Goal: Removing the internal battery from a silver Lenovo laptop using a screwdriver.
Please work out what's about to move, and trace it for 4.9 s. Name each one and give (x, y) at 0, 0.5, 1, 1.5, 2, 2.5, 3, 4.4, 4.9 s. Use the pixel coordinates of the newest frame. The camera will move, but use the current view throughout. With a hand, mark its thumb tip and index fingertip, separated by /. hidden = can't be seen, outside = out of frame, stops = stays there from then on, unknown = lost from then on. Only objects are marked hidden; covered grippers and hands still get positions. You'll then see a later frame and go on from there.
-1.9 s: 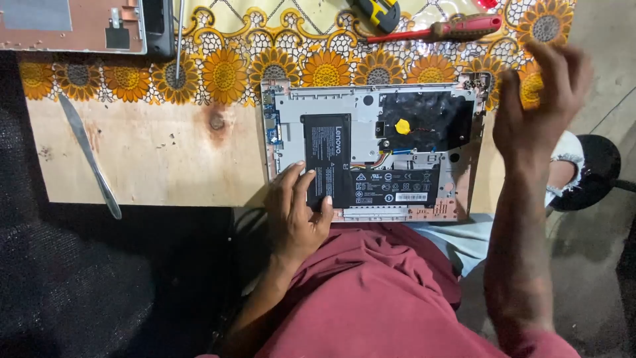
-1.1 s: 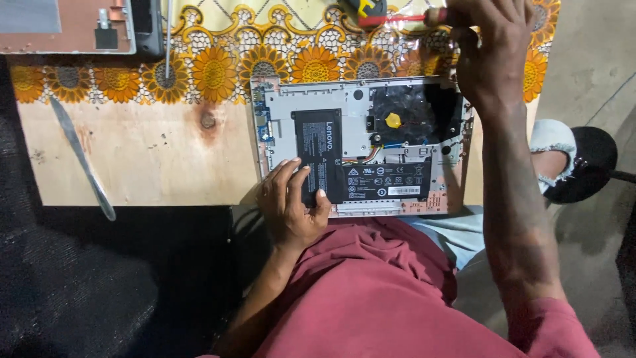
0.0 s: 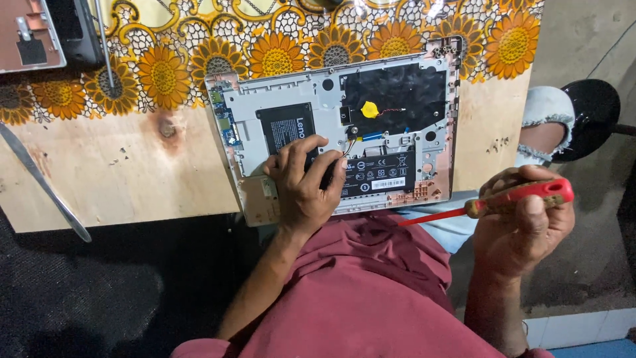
red screwdriver: (482, 206) (474, 205) (469, 203) (465, 201) (468, 199) (470, 202) (473, 202) (530, 216) (492, 209)
left hand: (342, 159)/(339, 154) (323, 167)/(322, 161) (341, 176)/(338, 146) (363, 182)/(360, 147) (350, 179)/(351, 145) (386, 115)/(388, 95) (388, 109)/(387, 106) (388, 189)/(388, 172) (395, 186)/(388, 172)
right hand: (528, 198)/(529, 171) (517, 194)/(518, 167) (507, 192)/(511, 167) (503, 191)/(506, 166) (507, 190)/(512, 165) (507, 196)/(514, 172) (509, 196)/(516, 171) (578, 233)/(602, 215) (512, 235)/(551, 220)

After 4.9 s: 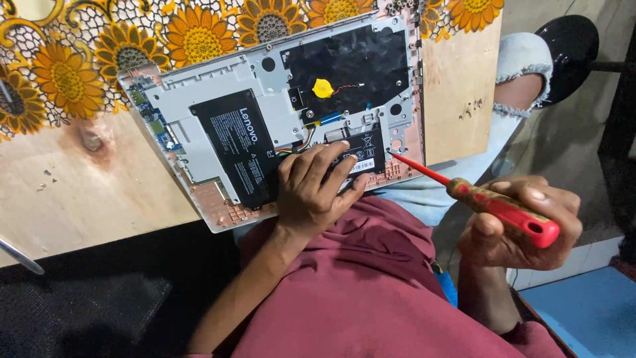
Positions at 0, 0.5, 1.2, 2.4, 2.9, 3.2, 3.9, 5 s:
red screwdriver: (467, 192) (439, 195) (433, 190) (441, 190) (444, 193) (436, 198) (437, 191) (438, 183)
left hand: (364, 171)/(354, 157) (362, 171)/(353, 158) (361, 172)/(351, 157) (364, 169)/(344, 132) stops
right hand: (490, 220)/(531, 198) (443, 235)/(495, 206) (448, 237)/(507, 234) (459, 239)/(503, 226) (462, 230)/(533, 231) (482, 256)/(502, 245) (449, 235)/(526, 247) (455, 226)/(528, 227)

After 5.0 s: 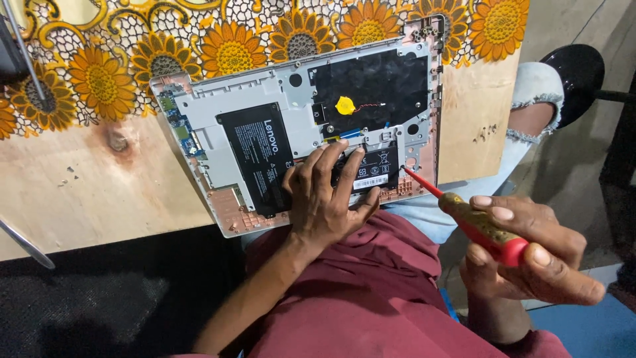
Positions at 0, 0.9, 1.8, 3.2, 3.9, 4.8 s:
red screwdriver: (456, 207) (503, 207) (508, 231) (423, 231) (420, 226) (477, 214)
left hand: (380, 185)/(361, 147) (380, 179)/(362, 158) (315, 187)/(296, 160) (294, 184)/(268, 149) (290, 137)/(294, 122) (330, 191)/(334, 187)
right hand: (471, 250)/(545, 256) (551, 239)/(620, 229) (552, 185)/(547, 167) (404, 199)/(405, 167) (400, 191)/(404, 166) (533, 237)/(592, 207)

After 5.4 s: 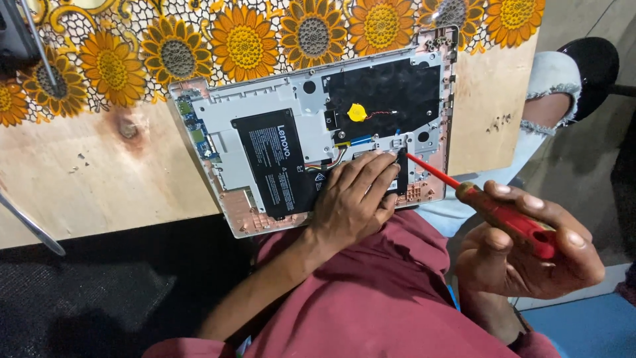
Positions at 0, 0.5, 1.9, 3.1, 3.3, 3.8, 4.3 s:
red screwdriver: (474, 197) (474, 198) (449, 191) (453, 193) (456, 196) (470, 183) (476, 177)
left hand: (389, 189)/(396, 162) (390, 189)/(397, 162) (393, 194)/(396, 161) (400, 159)/(410, 146) (401, 161)/(409, 144) (405, 168)/(409, 142) (399, 166)/(409, 142)
right hand: (498, 231)/(566, 238) (501, 239)/(564, 244) (469, 236)/(505, 232) (416, 161)/(414, 163) (411, 168)/(421, 161) (437, 175)/(453, 160) (427, 179)/(445, 159)

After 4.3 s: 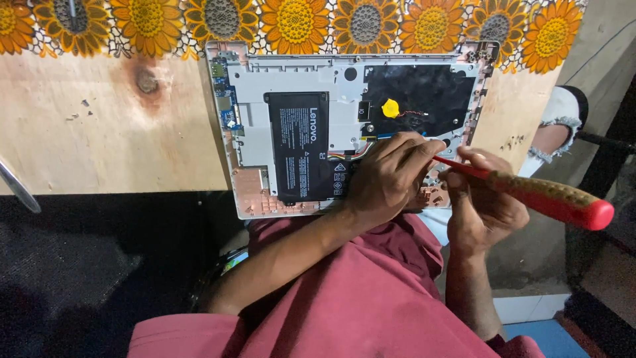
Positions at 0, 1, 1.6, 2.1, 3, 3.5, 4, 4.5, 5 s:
red screwdriver: (504, 182) (499, 194) (514, 197) (540, 205) (526, 205) (530, 211) (491, 254) (469, 251) (460, 257)
left hand: (425, 164)/(443, 141) (427, 165)/(435, 145) (426, 157)/(431, 147) (425, 163)/(434, 158) (144, 119)/(139, 108) (128, 126)/(128, 105) (366, 187)/(365, 192) (423, 197)/(426, 194) (428, 191)/(419, 196)
right hand: (452, 180)/(476, 162) (461, 175)/(483, 166) (462, 180)/(492, 171) (486, 186)/(513, 184) (493, 191)/(515, 188) (494, 197)/(513, 194) (450, 224)/(463, 230) (443, 223)/(442, 227) (445, 240)/(433, 234)

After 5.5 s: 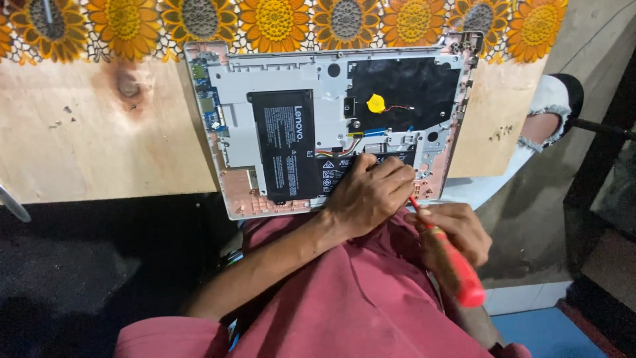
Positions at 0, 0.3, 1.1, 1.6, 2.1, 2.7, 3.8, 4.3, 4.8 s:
red screwdriver: (438, 241) (470, 223) (455, 255) (465, 246) (469, 239) (462, 247) (464, 247) (464, 246) (458, 242)
left hand: (413, 182)/(408, 185) (419, 186)/(409, 185) (410, 189)/(417, 177) (409, 187)/(414, 183) (415, 201)/(419, 185) (422, 197)/(430, 198) (426, 195)/(431, 189) (420, 197)/(430, 180) (416, 193)/(430, 174)
right hand: (416, 217)/(421, 215) (435, 228)/(436, 209) (479, 327)/(481, 301) (489, 308)/(506, 299) (499, 301)/(502, 292) (472, 301)/(521, 305) (479, 298)/(486, 299) (479, 295)/(506, 301) (473, 301)/(481, 300)

